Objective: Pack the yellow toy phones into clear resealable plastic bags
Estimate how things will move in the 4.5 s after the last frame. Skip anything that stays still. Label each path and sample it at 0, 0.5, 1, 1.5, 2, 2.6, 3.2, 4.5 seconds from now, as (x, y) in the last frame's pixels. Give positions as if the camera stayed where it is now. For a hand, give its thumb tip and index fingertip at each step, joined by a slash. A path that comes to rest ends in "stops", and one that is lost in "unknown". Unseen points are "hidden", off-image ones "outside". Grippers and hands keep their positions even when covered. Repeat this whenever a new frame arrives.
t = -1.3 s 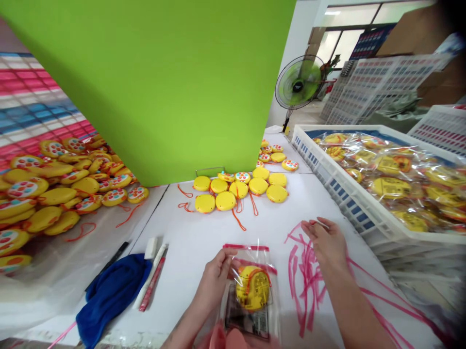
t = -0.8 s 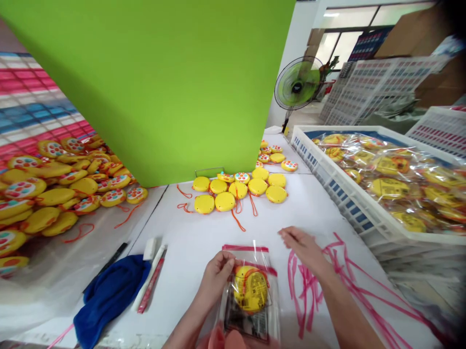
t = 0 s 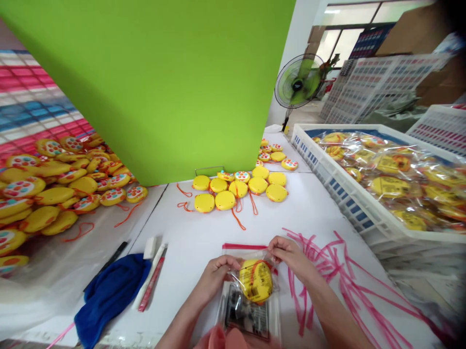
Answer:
yellow toy phone: (256, 280) (262, 270) hidden hidden hidden hidden hidden hidden
yellow toy phone: (276, 193) (276, 193) (276, 193) (277, 195) (269, 236) (270, 247) (264, 268) (251, 296)
yellow toy phone: (257, 185) (257, 185) (257, 185) (256, 189) (243, 228) stops
clear resealable plastic bag: (253, 278) (261, 268) hidden hidden hidden hidden hidden hidden
clear resealable plastic bag: hidden (249, 293) (249, 293) (249, 293) (249, 293) (239, 332) outside outside
left hand: (234, 264)/(240, 269) (237, 258)/(241, 268) (246, 268)/(248, 273) (245, 271)/(248, 273) (249, 274)/(250, 270) (254, 276)/(250, 275) (251, 285)/(254, 277) (246, 279)/(246, 281)
right hand: (270, 250)/(270, 251) (274, 240)/(278, 249) (287, 191)/(287, 184) (253, 198)/(256, 187) (243, 243)/(242, 222) (270, 241)/(277, 225) (271, 258)/(272, 244) (265, 266)/(259, 258)

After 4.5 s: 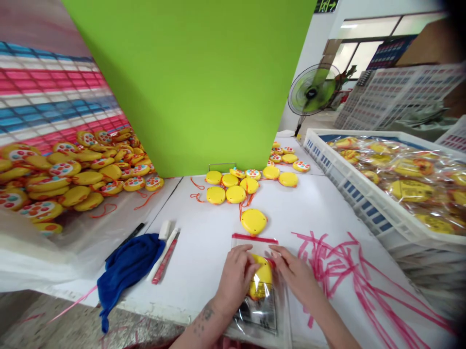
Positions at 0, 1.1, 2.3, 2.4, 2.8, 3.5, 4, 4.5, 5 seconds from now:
yellow toy phone: (259, 276) (257, 296) (259, 289) (259, 289) (258, 289) (259, 283) (258, 282) (258, 283) (291, 249)
clear resealable plastic bag: (256, 294) (252, 311) (250, 290) (250, 290) (250, 289) (251, 284) (247, 278) (248, 274) (287, 245)
left hand: (255, 264)/(255, 266) (243, 262)/(247, 268) (239, 253)/(242, 252) (241, 255)/(243, 251) (241, 258)/(244, 262) (239, 254)/(242, 250) (235, 255)/(234, 267) (237, 254)/(239, 268) (250, 264)/(251, 272)
right hand: (274, 254)/(268, 248) (280, 254)/(274, 237) (322, 219)/(329, 216) (325, 217)/(334, 212) (270, 251)/(266, 249) (278, 255)/(276, 253) (278, 244)/(270, 251) (268, 257)/(268, 263) (306, 229)/(305, 232)

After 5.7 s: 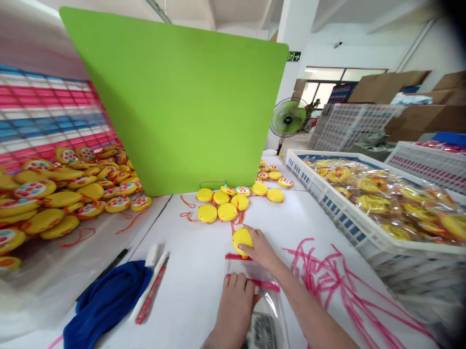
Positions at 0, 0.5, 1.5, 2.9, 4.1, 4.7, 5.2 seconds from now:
yellow toy phone: (244, 241) (275, 275) (257, 292) (257, 314) (256, 312) (251, 303) (253, 305)
clear resealable plastic bag: (257, 318) (255, 326) (256, 320) (257, 314) (257, 315) (252, 306) (254, 304)
left hand: (253, 294)/(252, 292) (254, 292)/(249, 266) (254, 290)/(255, 291) (240, 275)/(240, 285) (246, 281)/(253, 273) (230, 270)/(231, 265) (239, 277)/(235, 284)
right hand: (242, 245)/(244, 226) (276, 264)/(266, 244) (271, 262)/(265, 266) (275, 262)/(273, 242) (253, 271)/(244, 255) (297, 238)/(304, 232) (300, 239)/(302, 238)

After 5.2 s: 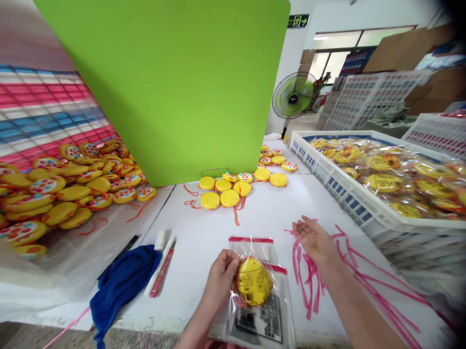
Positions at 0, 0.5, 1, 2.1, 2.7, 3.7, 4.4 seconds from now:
yellow toy phone: (254, 281) (256, 285) (256, 280) (334, 202) hidden hidden hidden
clear resealable plastic bag: (254, 280) (256, 282) (256, 278) (334, 202) hidden hidden hidden
bunch of pink peel-off strips: (323, 260) (323, 260) (323, 260) (323, 260) (323, 260) (335, 265) (324, 257)
left hand: (240, 257)/(237, 263) (242, 256)/(237, 261) (238, 256)/(240, 252) (258, 274)/(260, 268) (254, 272)/(259, 271) (254, 276)/(260, 276) (254, 278)/(261, 278)
right hand: (302, 221)/(304, 220) (287, 234)/(285, 232) (274, 255)/(269, 249) (361, 216)/(356, 214) (346, 254)/(339, 249) (390, 269)/(386, 264) (378, 274)/(381, 259)

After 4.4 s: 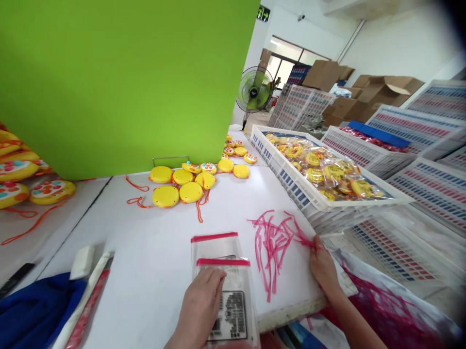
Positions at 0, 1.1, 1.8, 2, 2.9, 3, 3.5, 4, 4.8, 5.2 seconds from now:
bunch of pink peel-off strips: (278, 241) (268, 244) (273, 249) (275, 250) (284, 254) (283, 252) (278, 249) (296, 250) (317, 255) (311, 258)
left hand: (220, 281)/(227, 277) (219, 280)/(227, 280) (252, 279)/(249, 277) (287, 286)/(259, 261) (261, 236)/(264, 228) (261, 238)/(261, 234) (265, 238)/(263, 239) (282, 242)/(280, 242) (295, 271)/(296, 260) (285, 253)/(285, 253)
right hand: (311, 247)/(313, 234) (259, 217)/(268, 207) unknown

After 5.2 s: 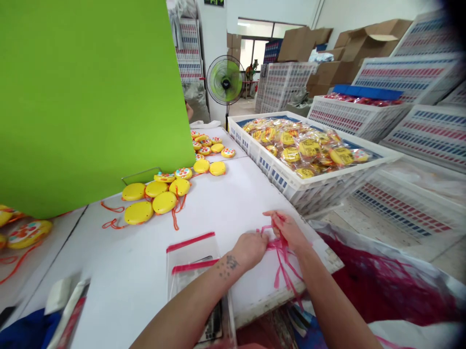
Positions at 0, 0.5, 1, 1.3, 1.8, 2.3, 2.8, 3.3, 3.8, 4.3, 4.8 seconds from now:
bunch of pink peel-off strips: (280, 244) (273, 242) (281, 235) (274, 248) (270, 249) (262, 274) (239, 249) (251, 234) (247, 241) (228, 249) (227, 255)
left hand: (263, 243)/(265, 242) (261, 237)/(260, 232) (278, 266)/(274, 265) (262, 247)/(264, 247) (257, 260)/(274, 245) (243, 261)/(252, 250) (241, 246)/(232, 262) (232, 243)/(233, 263) (239, 249)/(238, 251) (226, 241)/(229, 242) (225, 251)/(218, 219)
right hand: (272, 215)/(268, 214) (263, 227)/(267, 234) (271, 219)/(271, 228) (263, 255)/(261, 253) (255, 241)/(256, 239) (243, 274)/(247, 275) (223, 238)/(235, 246) (243, 205)/(257, 214) (240, 211)/(245, 211) (217, 242)/(214, 231) (215, 242)/(215, 235)

